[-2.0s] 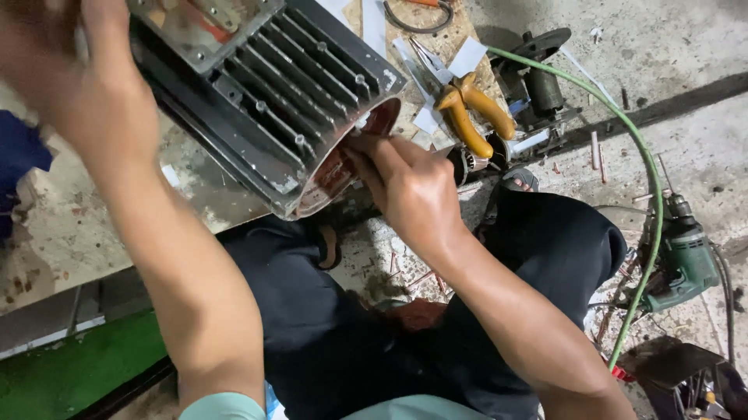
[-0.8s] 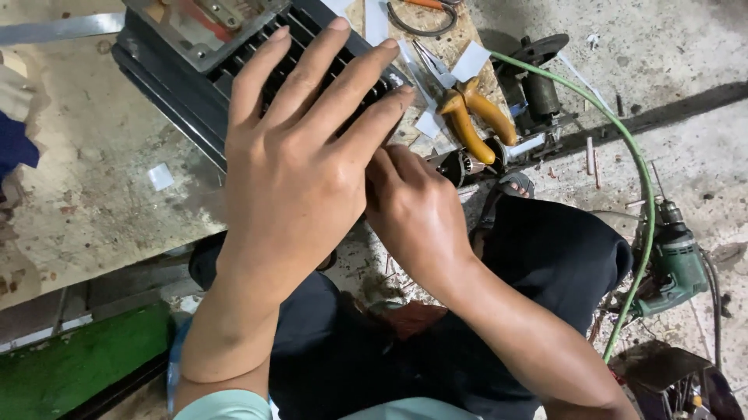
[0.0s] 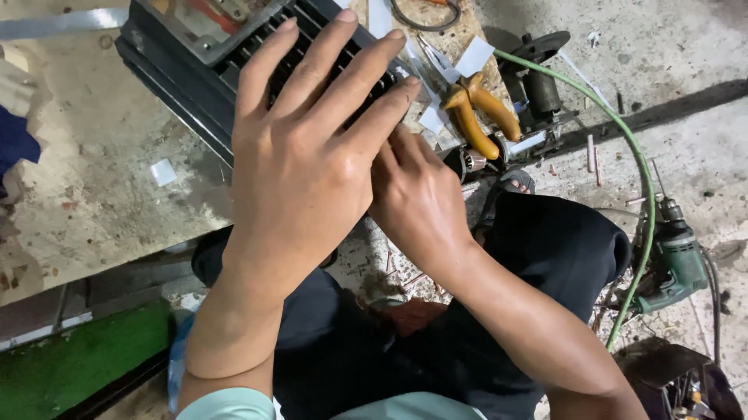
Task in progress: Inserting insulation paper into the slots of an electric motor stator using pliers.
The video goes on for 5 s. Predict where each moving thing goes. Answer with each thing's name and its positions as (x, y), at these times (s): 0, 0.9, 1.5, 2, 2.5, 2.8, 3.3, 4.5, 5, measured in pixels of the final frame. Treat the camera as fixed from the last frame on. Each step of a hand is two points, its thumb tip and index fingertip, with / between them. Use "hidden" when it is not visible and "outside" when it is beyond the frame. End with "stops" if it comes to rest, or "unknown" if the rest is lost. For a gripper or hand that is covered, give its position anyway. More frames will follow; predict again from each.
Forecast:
yellow-handled long-nose pliers: (466, 96) (466, 96) (466, 96) (466, 96) (466, 96) (466, 96) (461, 95) (570, 91) (550, 108)
white insulation paper strip: (470, 61) (470, 61) (470, 61) (470, 61) (470, 61) (470, 61) (470, 61) (495, 110) (494, 123)
white insulation paper strip: hidden hidden hidden (426, 107) (432, 106) (422, 108) (419, 145) hidden hidden
left hand: (388, 90)/(412, 78) (369, 83)/(414, 76) (380, 77)/(414, 78) (270, 79)/(265, 56) unknown
right hand: (386, 171)/(378, 144) (370, 151)/(378, 156) (367, 132)/(377, 136) (374, 122)/(392, 126) (391, 115)/(388, 121) (384, 120)/(382, 118) (452, 122)/(496, 66) (532, 100)/(535, 112) (496, 115)/(510, 113)

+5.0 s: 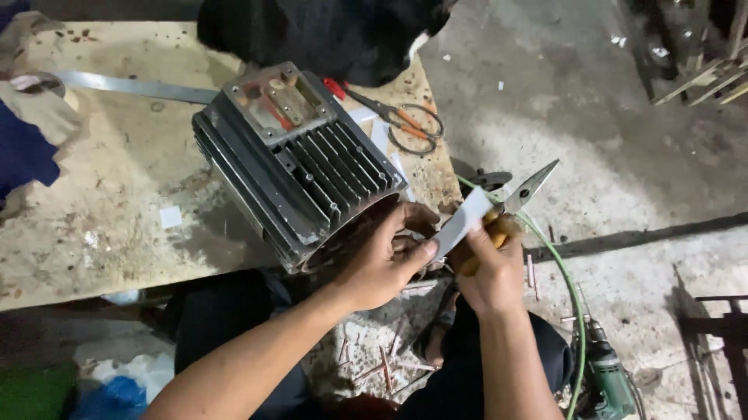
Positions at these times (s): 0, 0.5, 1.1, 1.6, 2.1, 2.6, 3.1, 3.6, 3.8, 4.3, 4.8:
yellow-handled long-nose pliers: (500, 219) (478, 240) (484, 246) (478, 254) (484, 263) (477, 265) (470, 265) (470, 274) (467, 271) (451, 273) (442, 280)
white insulation paper strip: (460, 224) (439, 227) (429, 252) (430, 238) (431, 246) (415, 254) (427, 243) (416, 241) (424, 243) (413, 240) (407, 242)
left hand: (439, 244)/(440, 219) (433, 232)/(435, 226) (430, 244)/(440, 237) (427, 241)/(433, 234) (434, 237)/(448, 232) (446, 242)/(454, 234) (436, 236)/(440, 232) (431, 238)/(431, 228) (435, 239)/(436, 234) (425, 241)/(426, 231) (418, 242)/(422, 226)
right hand: (465, 215)/(474, 216) (432, 234)/(438, 234) (447, 241)/(443, 243) (442, 230)/(446, 237) (439, 243)/(447, 237) (460, 235)/(461, 240) (446, 244)/(446, 246) (442, 245)/(447, 239) (441, 244)/(442, 240) (440, 288)/(442, 256) (429, 295)/(432, 252)

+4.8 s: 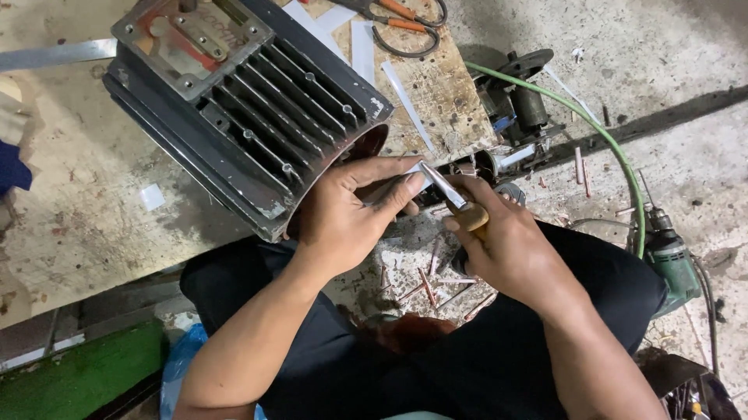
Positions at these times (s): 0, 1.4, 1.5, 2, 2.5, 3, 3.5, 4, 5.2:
yellow-handled long-nose pliers: (465, 211) (537, 172) (546, 169) (515, 183) (504, 200) (503, 195) (502, 198) (499, 202) (464, 215)
white insulation paper strip: (417, 175) (432, 176) (441, 174) (432, 195) (411, 197) (431, 198) (436, 192) (433, 201) (416, 198)
left hand: (419, 184)/(423, 162) (414, 175)/(397, 159) (421, 179)/(400, 169) (439, 196)/(442, 176) (434, 199)/(436, 176) (444, 191)/(441, 172) (438, 179)/(438, 168) (440, 193)/(443, 180) (422, 191)/(421, 187)
right hand: (447, 237)/(446, 185) (477, 193)/(492, 170) (479, 178)/(497, 168) (458, 192)/(459, 193) (453, 189)/(483, 219) (450, 185)/(458, 190) (455, 185)/(463, 184) (448, 194)/(465, 207) (437, 222)/(447, 196)

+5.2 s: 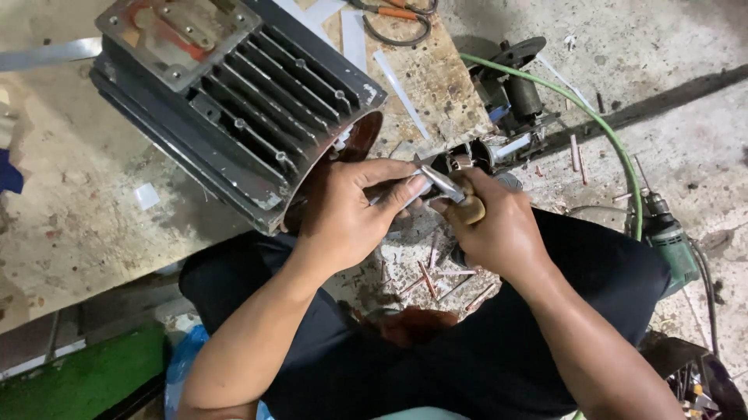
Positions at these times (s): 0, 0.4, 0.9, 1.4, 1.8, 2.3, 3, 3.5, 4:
yellow-handled long-nose pliers: (463, 202) (474, 163) (418, 96) stops
white insulation paper strip: (414, 187) (403, 166) (410, 166) (418, 205) (456, 163) (455, 149) (452, 149) (495, 138) (452, 154)
left hand: (420, 178)/(419, 174) (398, 164)/(406, 157) (401, 160)/(417, 129) (416, 167)/(428, 136) (450, 176)/(452, 147) (450, 167)/(450, 142) (452, 170)/(447, 141) (436, 184)/(434, 169) (442, 175)/(446, 145)
right hand: (436, 210)/(445, 183) (466, 194)/(480, 141) (420, 122)/(429, 90) (434, 212)/(426, 194) (465, 156)/(479, 144) (464, 151)/(472, 134) (465, 156)/(459, 131) (511, 131)/(534, 99) (454, 156)/(468, 144)

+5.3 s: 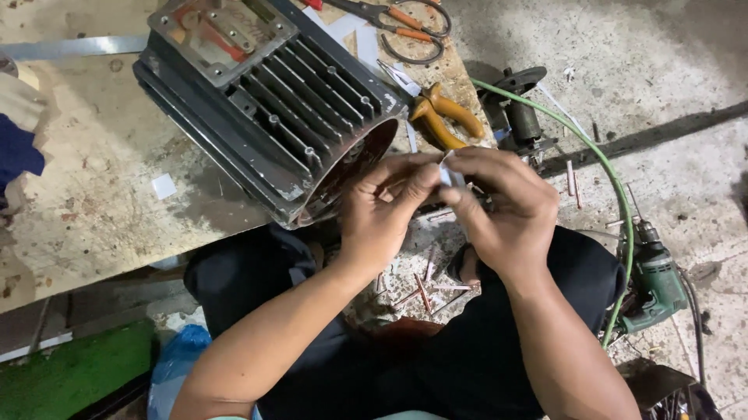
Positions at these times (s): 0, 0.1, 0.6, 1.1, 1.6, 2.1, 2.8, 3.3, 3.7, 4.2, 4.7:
white insulation paper strip: (450, 171) (445, 171) (429, 182) (353, 165) hidden hidden hidden hidden hidden hidden hidden
left hand: (435, 176)/(433, 156) (434, 179)/(431, 155) (404, 203)/(414, 186) (288, 164)/(302, 117) (286, 167)/(303, 122) (290, 164)/(305, 122) stops
right hand: (439, 183)/(451, 166) (430, 191)/(438, 169) (417, 194)/(430, 173) (348, 183)/(351, 171) (346, 180)/(347, 162) (347, 178)/(350, 166) (348, 189)/(347, 169) (353, 187)/(353, 173) (343, 193)/(350, 166) (342, 193)/(351, 175) (350, 186)/(353, 170)

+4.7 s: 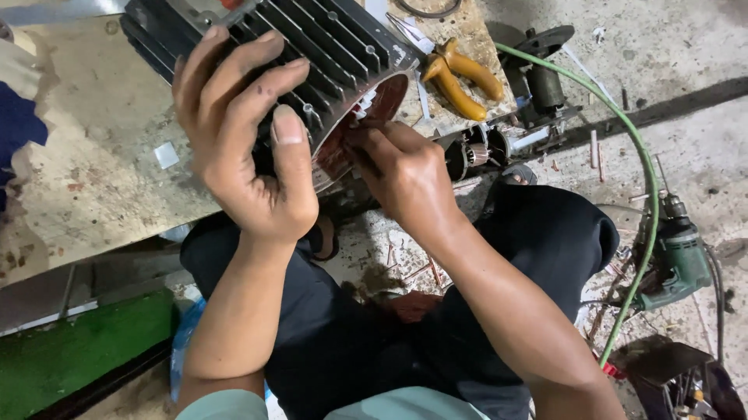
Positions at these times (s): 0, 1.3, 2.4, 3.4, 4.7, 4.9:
left hand: (287, 118)/(303, 73) (104, 3)/outside outside/(128, 6) outside outside (70, 47)/(41, 8)
right hand: (355, 152)/(358, 135) (349, 132)/(376, 115) (350, 132)/(369, 117) (346, 137)/(371, 116) (367, 144)/(385, 138) (441, 68)/(459, 34)

